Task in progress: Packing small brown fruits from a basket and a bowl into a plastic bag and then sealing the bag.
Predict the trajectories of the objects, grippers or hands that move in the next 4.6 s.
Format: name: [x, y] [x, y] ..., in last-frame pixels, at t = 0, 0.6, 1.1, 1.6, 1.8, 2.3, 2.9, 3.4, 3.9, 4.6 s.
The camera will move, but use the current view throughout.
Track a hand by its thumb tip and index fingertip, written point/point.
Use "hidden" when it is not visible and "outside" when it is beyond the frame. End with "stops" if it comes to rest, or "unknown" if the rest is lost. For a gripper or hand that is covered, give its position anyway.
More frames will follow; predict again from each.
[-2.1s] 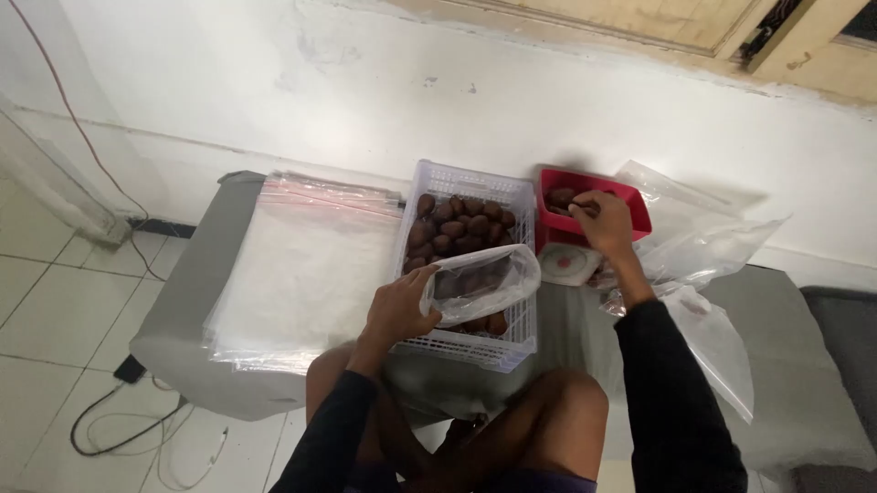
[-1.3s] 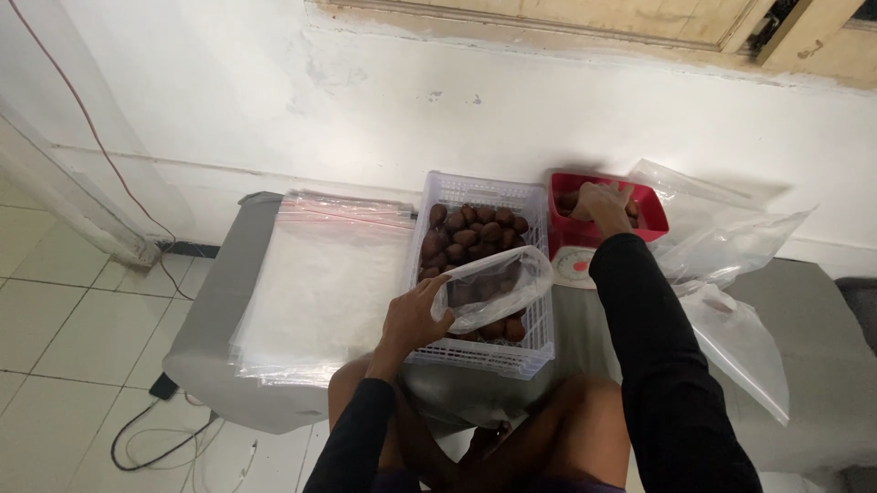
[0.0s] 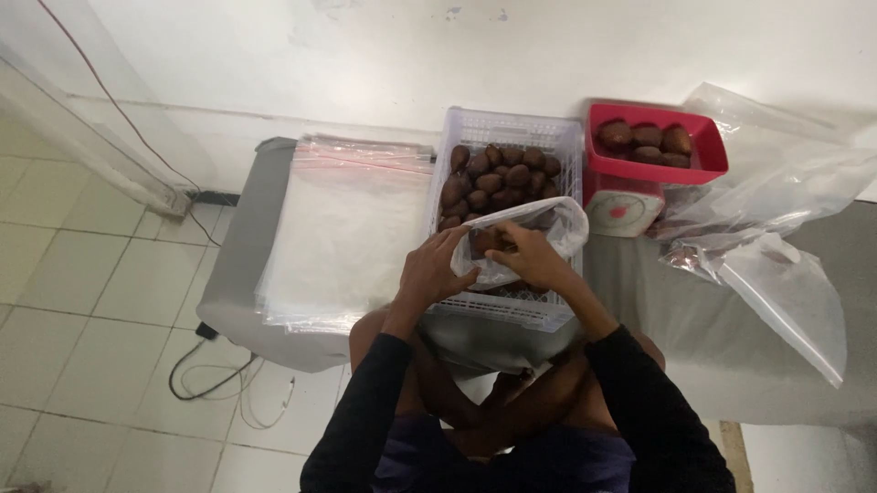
small brown fruit: [647, 155] [647, 155] [647, 155] [647, 155] [647, 155] [648, 150] [491, 246] [481, 259] stops
right hand: [484, 255]/[489, 230] [470, 261]/[465, 246] [487, 246]/[480, 239] [654, 155]/[675, 150] [643, 151]/[666, 148] [635, 147]/[662, 142] [493, 253]/[491, 237] [475, 257]/[492, 247] [492, 237]/[496, 236] [635, 129]/[628, 110]

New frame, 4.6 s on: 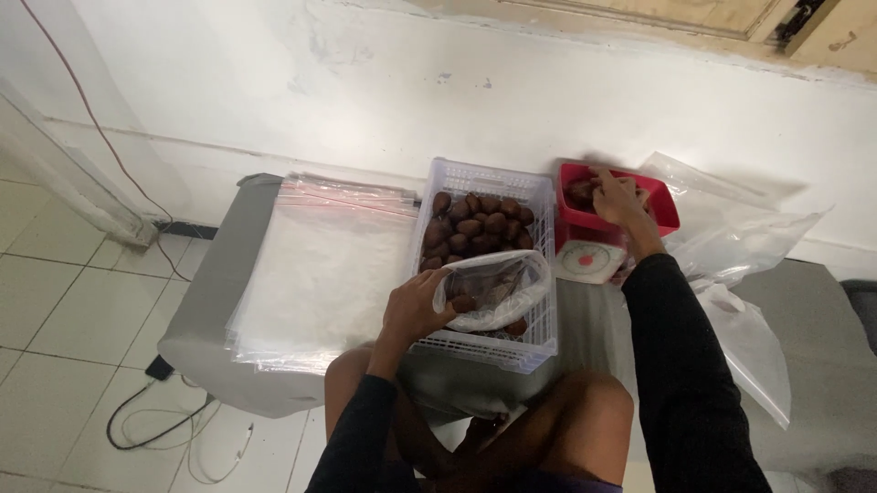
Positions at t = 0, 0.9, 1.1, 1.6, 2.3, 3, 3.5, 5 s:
small brown fruit: [581, 190] [610, 196] [611, 185] [500, 280] [480, 294] [481, 302] stops
small brown fruit: [608, 194] [608, 194] [608, 194] [608, 194] [608, 194] [606, 193] [606, 193] [483, 282]
right hand: [598, 187]/[591, 171] [589, 210]/[612, 206] [603, 185]/[626, 183] [492, 261]/[496, 273] [473, 303]/[475, 282] [614, 178]/[614, 175] [585, 200]/[603, 188] [492, 290]/[487, 261]

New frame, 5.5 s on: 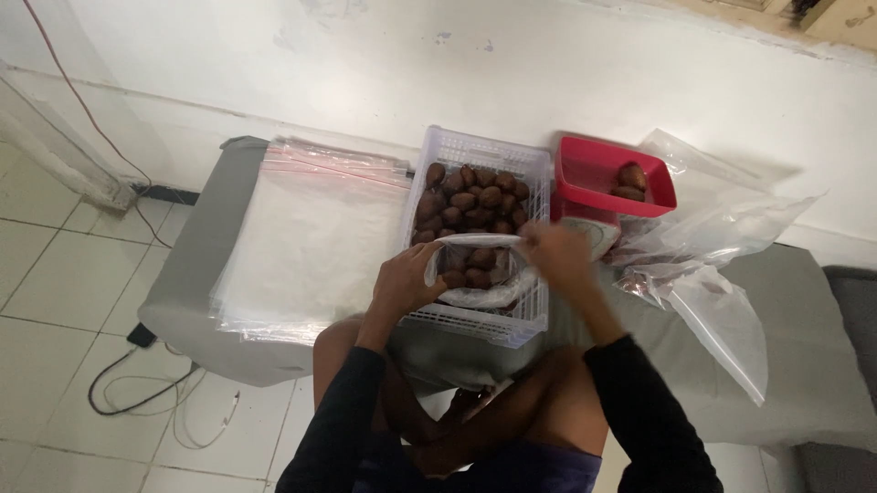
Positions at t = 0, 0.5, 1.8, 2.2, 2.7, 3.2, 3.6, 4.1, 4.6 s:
small brown fruit: [628, 193] [627, 194] [547, 182] [500, 267] [498, 273] stops
right hand: [516, 245]/[523, 239] [632, 180]/[652, 190] [530, 193]/[546, 165] [510, 280]/[495, 252] [504, 286]/[500, 260] [503, 271]/[508, 270] [546, 216]/[552, 223] [639, 179]/[651, 168] [622, 184]/[635, 179]

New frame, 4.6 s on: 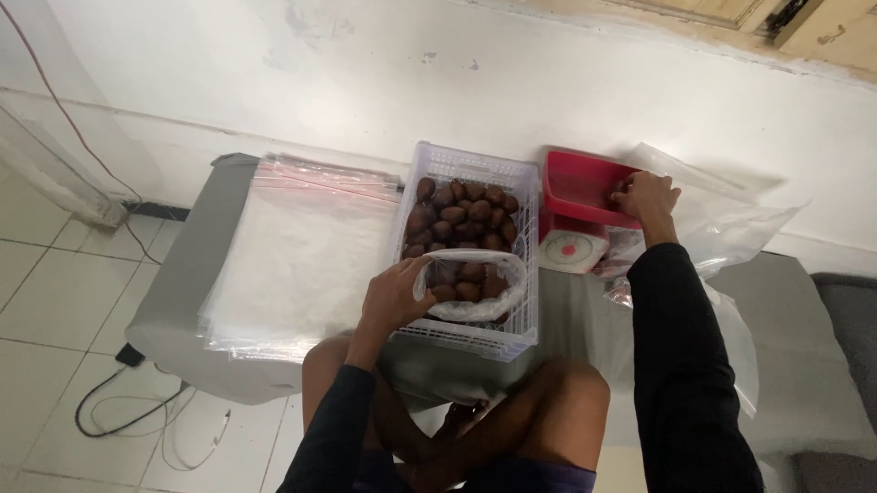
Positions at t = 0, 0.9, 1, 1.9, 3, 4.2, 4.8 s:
clear plastic zip bag: [470, 283] [471, 286] [470, 285] [465, 286] [467, 278] [481, 282] [488, 274]
small brown fruit: [621, 192] [599, 185] [596, 171] [488, 280] [489, 272] hidden hidden
left hand: [429, 293]/[432, 257] [430, 295]/[432, 261] [430, 294]/[432, 260] [433, 293]/[434, 258] [432, 290]/[434, 257] [427, 275]/[418, 282] [445, 246]/[432, 247]
right hand: [612, 194]/[625, 189] [596, 193]/[595, 178] [596, 184]/[598, 167] [494, 288]/[488, 267] [505, 271]/[498, 263] [531, 253]/[532, 266] [539, 263]/[535, 262]

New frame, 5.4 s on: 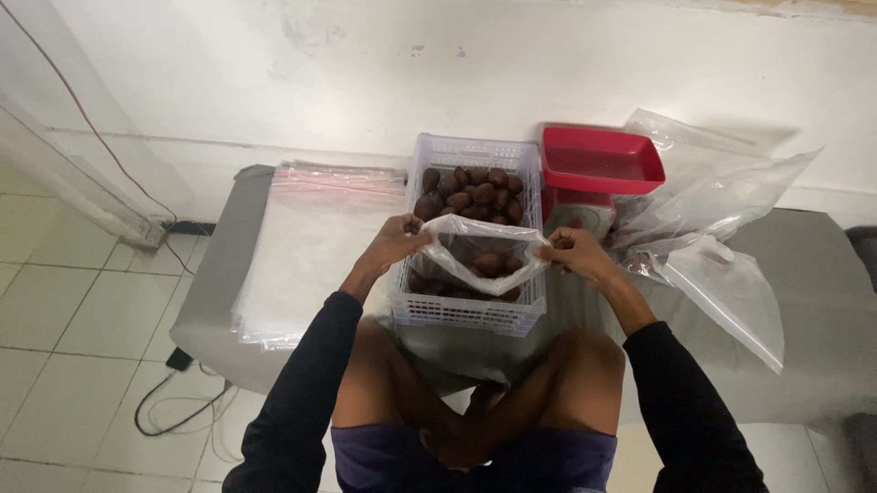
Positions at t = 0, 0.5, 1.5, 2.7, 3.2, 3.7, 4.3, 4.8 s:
left hand: [435, 235]/[425, 233] [417, 239]/[414, 232] [429, 242]/[420, 248] [431, 231]/[419, 239] [423, 247]/[415, 243] [411, 243]/[407, 233] [425, 244]/[414, 253] [412, 243]/[414, 242]
right hand: [535, 249]/[546, 252] [546, 254]/[557, 252] [534, 246]/[537, 263] [537, 252]/[553, 259] [556, 253]/[568, 254] [568, 259]/[568, 251] [556, 249]/[556, 258] [555, 247]/[554, 247]

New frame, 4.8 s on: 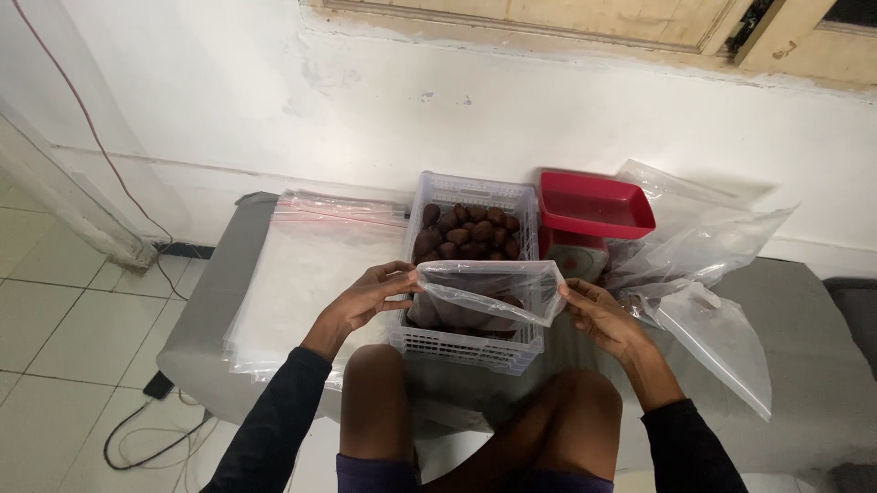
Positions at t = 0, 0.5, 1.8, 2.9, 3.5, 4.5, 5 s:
clear plastic zip bag: [486, 294] [487, 299] [492, 299] [505, 292] [503, 301] [502, 296] [497, 292]
left hand: [417, 275]/[417, 275] [438, 284]/[426, 284] [428, 276]/[422, 269] [438, 270]/[441, 274] [442, 291]/[442, 282] [424, 268]/[427, 260] [429, 267]/[426, 262]
right hand: [555, 286]/[554, 286] [539, 296]/[541, 298] [583, 302]/[581, 294] [584, 269]/[576, 280] [565, 289]/[569, 293] [595, 296]/[602, 290] [584, 287]/[586, 287]

